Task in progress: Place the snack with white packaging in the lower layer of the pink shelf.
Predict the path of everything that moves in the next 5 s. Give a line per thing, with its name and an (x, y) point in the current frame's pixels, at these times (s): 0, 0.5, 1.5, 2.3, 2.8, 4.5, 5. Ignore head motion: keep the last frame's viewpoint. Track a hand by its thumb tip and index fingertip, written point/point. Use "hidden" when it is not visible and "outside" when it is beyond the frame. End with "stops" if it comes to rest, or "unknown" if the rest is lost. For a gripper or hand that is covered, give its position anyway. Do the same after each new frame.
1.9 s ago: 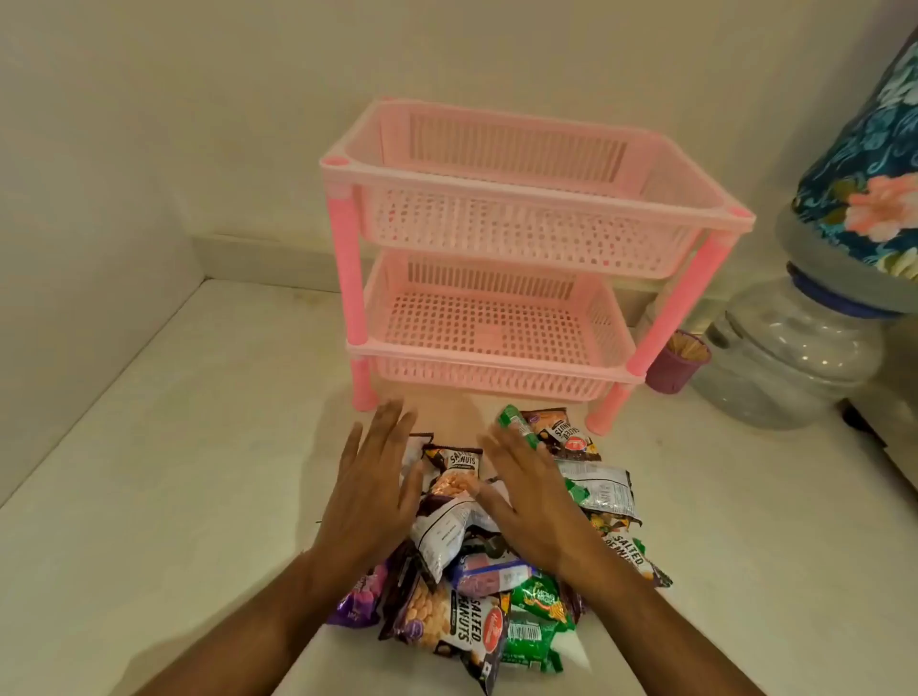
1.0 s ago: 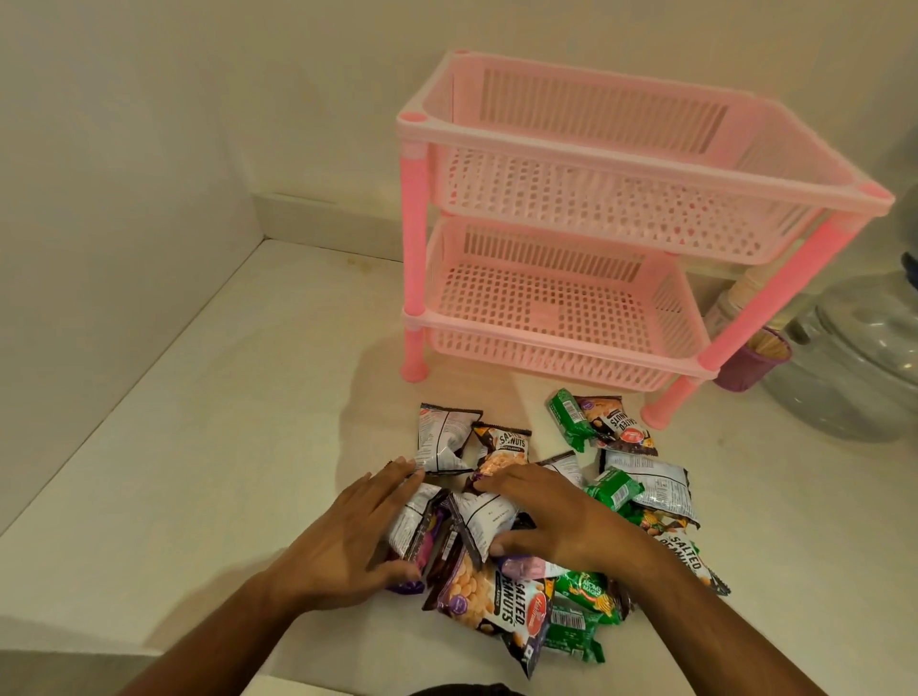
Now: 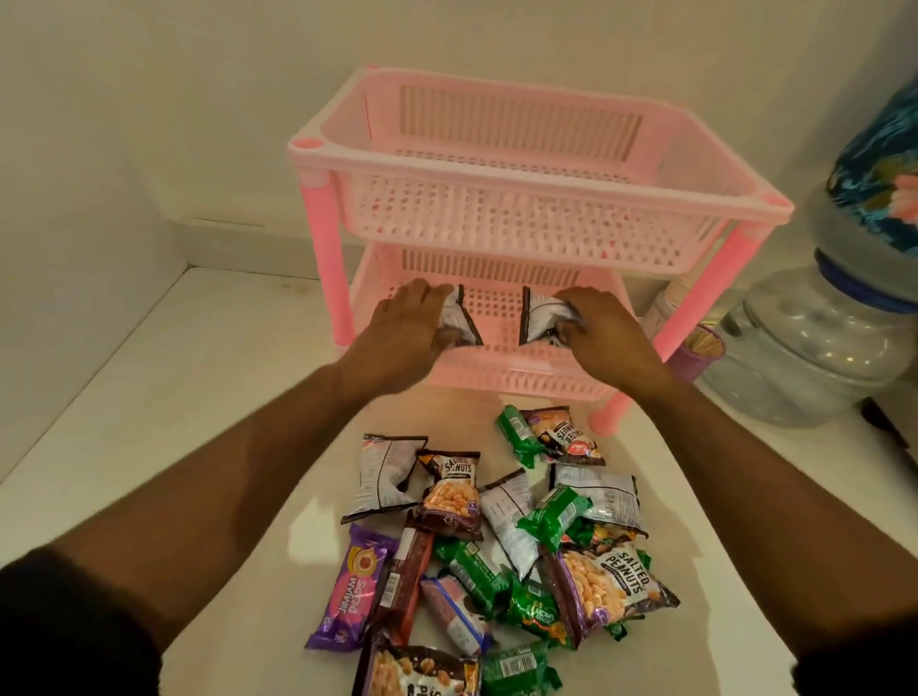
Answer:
white snack packet with dark edges: (453, 317) (429, 331) (439, 343) (413, 338) stops
white snack packet with dark edges: (545, 317) (554, 344) (550, 353) (563, 356) stops
brown salted peanuts packet: (449, 491) (449, 491) (449, 491) (449, 491) (473, 474) (448, 276) hidden
white snack packet with dark edges: (598, 495) (598, 495) (598, 495) (598, 495) (593, 487) (561, 298) hidden
left hand: (454, 326)/(446, 286) (434, 334)/(434, 310) (435, 347)/(427, 341) (473, 324)/(468, 308) (494, 476)/(448, 448) (442, 280)/(439, 285) unknown
right hand: (566, 323)/(557, 304) (572, 342)/(561, 330) (549, 366)/(555, 355) (562, 340)/(566, 326) (598, 503)/(585, 458) (582, 296)/(582, 296) unknown

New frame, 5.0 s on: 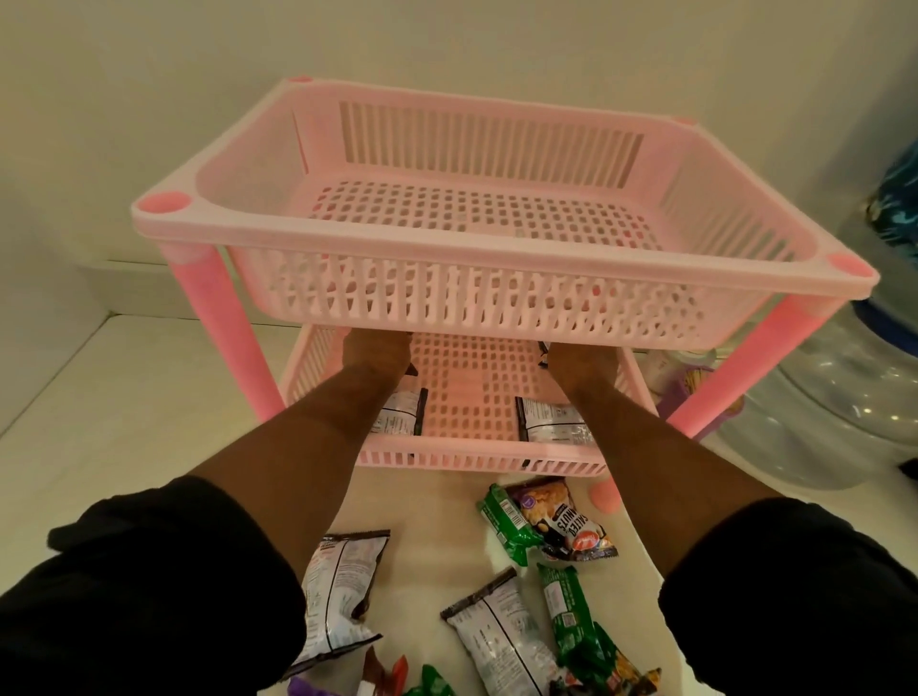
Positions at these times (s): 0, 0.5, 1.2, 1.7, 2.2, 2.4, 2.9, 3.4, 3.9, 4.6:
purple biscuit packet: (304, 689) (304, 689) (304, 689) (304, 689) outside outside outside outside (425, 459) (451, 336)
brown and red biscuit packet: (382, 674) (382, 674) (382, 674) (382, 674) outside (381, 686) (376, 672) (401, 695) (513, 445) (497, 355)

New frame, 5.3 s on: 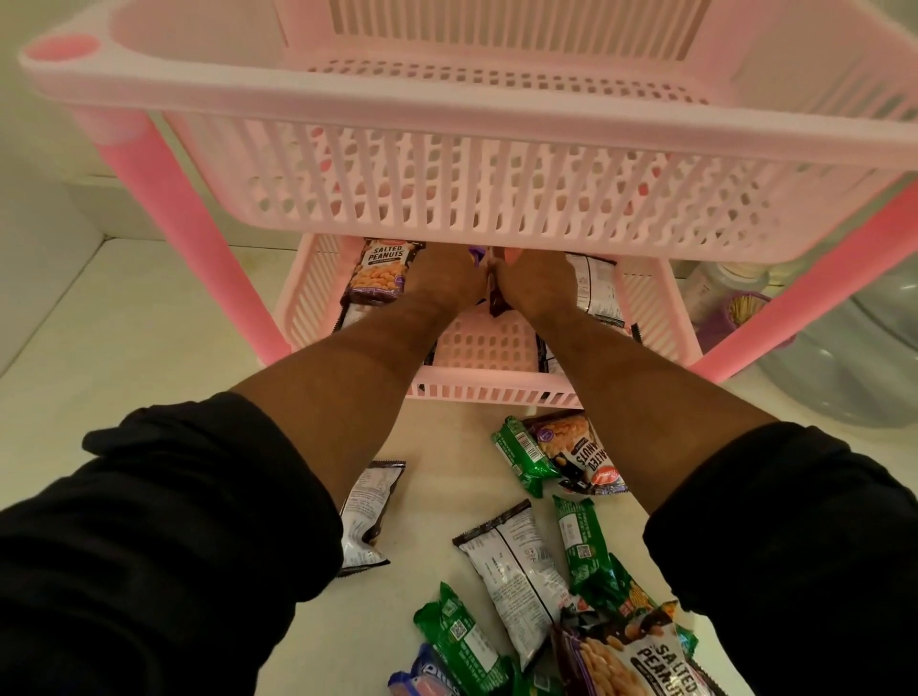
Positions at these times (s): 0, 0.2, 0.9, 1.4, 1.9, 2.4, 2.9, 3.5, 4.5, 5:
purple biscuit packet: (475, 258) (474, 256) (458, 276) stops
green biscuit packet: (463, 641) (463, 641) (463, 641) (463, 641) (478, 663) (462, 587) (491, 338) (494, 352) (465, 384) hidden
green biscuit packet: (582, 542) (582, 542) (582, 542) (585, 565) (569, 519) (581, 510) (561, 298) (502, 305) (501, 334) (485, 354)
left hand: (490, 257)/(461, 241) (477, 258)/(460, 236) (459, 371)/(460, 348) (472, 627)/(492, 600) (461, 680)/(494, 646) (455, 617)/(485, 561) (485, 362)/(491, 308) (480, 352)/(487, 337) (477, 354)/(484, 350) (484, 347)/(474, 333)
right hand: (501, 256)/(517, 252) (508, 254)/(522, 255) (572, 326)/(566, 337) (559, 501)/(581, 513) (555, 543)/(585, 516) (579, 533)/(582, 486) (560, 325)/(572, 302) (502, 325)/(505, 295) (508, 336)/(496, 307) (543, 348)/(544, 329)

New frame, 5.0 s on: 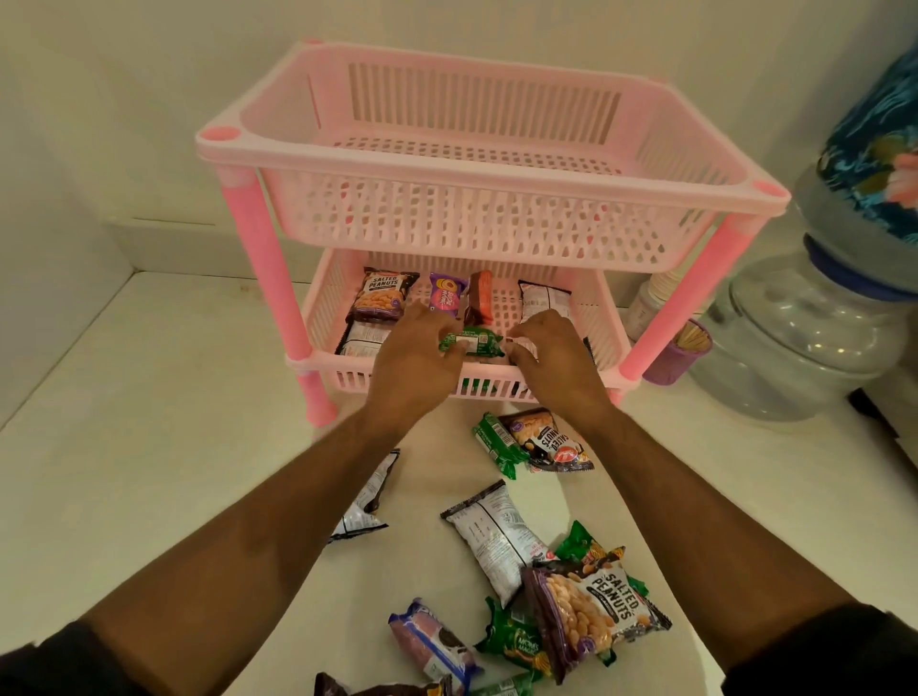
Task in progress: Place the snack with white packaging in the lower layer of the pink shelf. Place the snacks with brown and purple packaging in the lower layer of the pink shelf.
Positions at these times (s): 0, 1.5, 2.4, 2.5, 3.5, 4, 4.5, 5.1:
white snack packet with dark edges: (366, 501) (378, 490) (415, 61) (409, 80) (351, 187) (357, 209) stops
brown salted peanuts packet: (546, 441) (567, 462) (622, 91) (614, 113) (610, 207) (616, 230) (608, 222) (608, 222)
left hand: (466, 343)/(458, 334) (387, 501)/(380, 453) (424, 82)/(443, 16) (411, 106)/(430, 44) (409, 171)/(390, 162) (379, 210)/(377, 201) (445, 125)/(422, 122) (532, 444)/(521, 449)
right hand: (512, 347)/(513, 334) (582, 483)/(572, 443) (651, 120)/(609, 15) (642, 143)/(603, 46) (598, 158)/(594, 158) (590, 232)/(592, 233) (609, 148)/(618, 150) (610, 423)/(593, 417)

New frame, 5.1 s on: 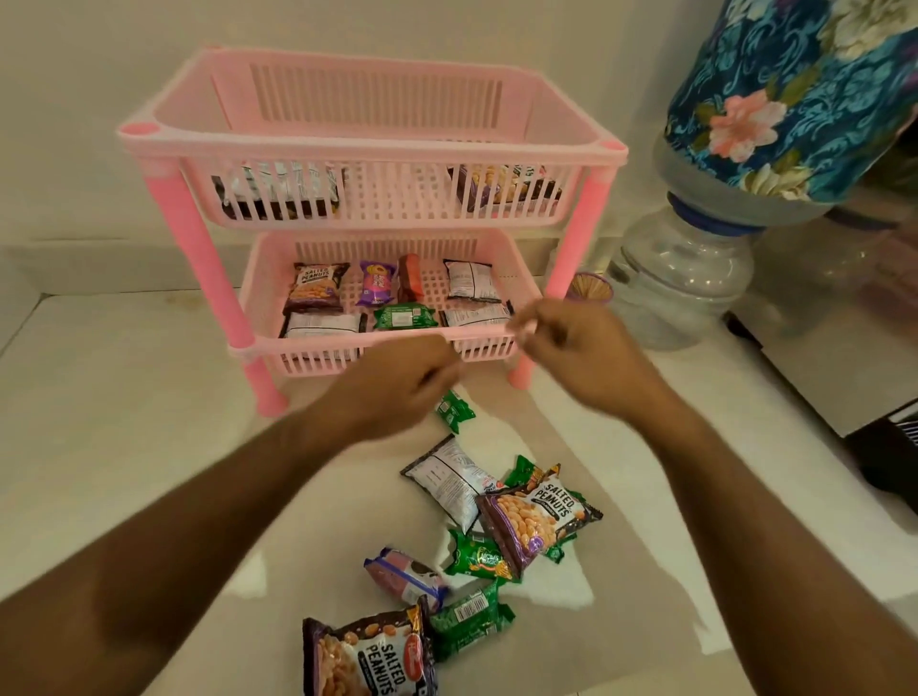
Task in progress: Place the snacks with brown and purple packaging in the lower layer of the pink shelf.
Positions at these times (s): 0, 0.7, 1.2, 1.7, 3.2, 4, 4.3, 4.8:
white snack packet with dark edges: (452, 479) (469, 498) (480, 497) (444, 372) (280, 127) (286, 130) (289, 130) (278, 119)
brown salted peanuts packet: (538, 517) (515, 523) (522, 511) (558, 312) (501, 126) (489, 139) (490, 138) (488, 130)
left hand: (463, 376)/(457, 386) (455, 516)/(499, 466) (467, 501)/(495, 449) (462, 369)/(453, 303) (311, 117)/(278, 113) (285, 125)/(281, 131) (286, 135)/(285, 136) (317, 90)/(314, 80)
right hand: (521, 345)/(508, 342) (528, 548)/(510, 482) (532, 520)/(511, 476) (566, 345)/(542, 297) (498, 107)/(502, 108) (489, 141)/(497, 148) (484, 143)/(493, 147) (496, 115)/(499, 125)

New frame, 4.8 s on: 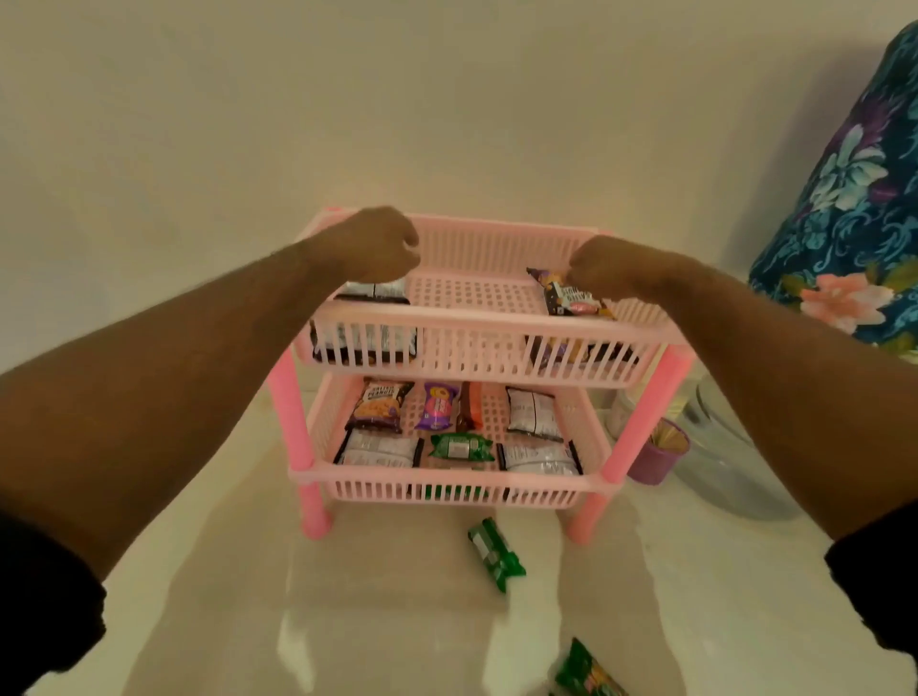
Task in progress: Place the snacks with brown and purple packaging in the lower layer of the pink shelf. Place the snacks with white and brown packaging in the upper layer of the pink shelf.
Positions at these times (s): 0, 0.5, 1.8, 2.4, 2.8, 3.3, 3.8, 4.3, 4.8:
brown salted peanuts packet: outside outside outside outside (385, 680) (474, 429) (498, 200) (453, 266) (447, 276)
pink and blue biscuit packet: outside outside outside (426, 619) (462, 532) (571, 266) (540, 233) (518, 273) (509, 285)
left hand: (414, 252)/(412, 241) (436, 386)/(444, 376) outside outside/(398, 681) (397, 669)/(415, 599) (462, 399)/(482, 349) (478, 187)/(465, 206) (475, 262)/(459, 262) (469, 274)/(447, 258)
right hand: (574, 277)/(576, 283) (602, 306)/(591, 293) outside (426, 619)/(435, 581) (454, 513)/(458, 485) (552, 244)/(558, 221) (532, 224)/(544, 208) (504, 272)/(515, 265) (493, 276)/(510, 276)

